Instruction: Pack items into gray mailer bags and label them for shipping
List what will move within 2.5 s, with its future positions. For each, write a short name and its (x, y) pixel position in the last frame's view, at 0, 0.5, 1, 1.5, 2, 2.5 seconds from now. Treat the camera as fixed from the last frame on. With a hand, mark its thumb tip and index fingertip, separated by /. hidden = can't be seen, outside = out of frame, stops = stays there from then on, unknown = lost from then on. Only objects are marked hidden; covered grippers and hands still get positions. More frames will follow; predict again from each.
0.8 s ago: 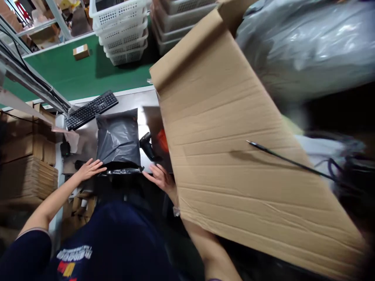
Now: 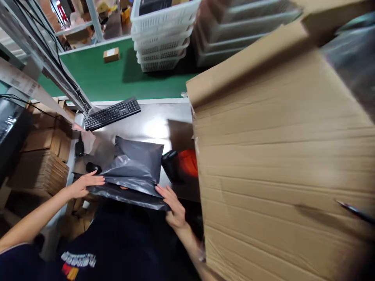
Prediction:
dark gray mailer bag: (134, 172) (112, 160) (119, 141) (127, 160) stops
left hand: (94, 189)/(105, 184) (86, 117)/(88, 117) (95, 131)/(96, 134) (102, 154)/(106, 154) (103, 158)/(107, 158) (104, 150)/(107, 148)
right hand: (163, 204)/(157, 204) (176, 106)/(172, 111) (173, 141)/(172, 144) (165, 165)/(164, 162) (167, 168)/(163, 174) (163, 157)/(159, 161)

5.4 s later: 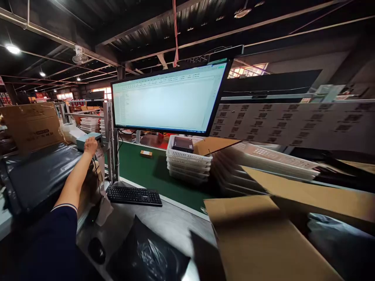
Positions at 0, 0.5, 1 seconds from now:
left hand: (95, 142)/(97, 143) (94, 141)/(96, 142) (130, 180)/(130, 180)

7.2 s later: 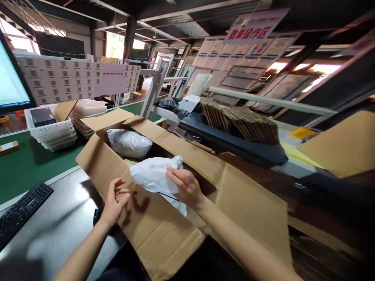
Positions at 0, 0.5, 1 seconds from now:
small white plastic parcel: (156, 174) (40, 242) outside
left hand: (127, 193)/(124, 179) (24, 252)/(33, 242) outside
right hand: (167, 186)/(160, 182) (74, 257)/(65, 242) outside

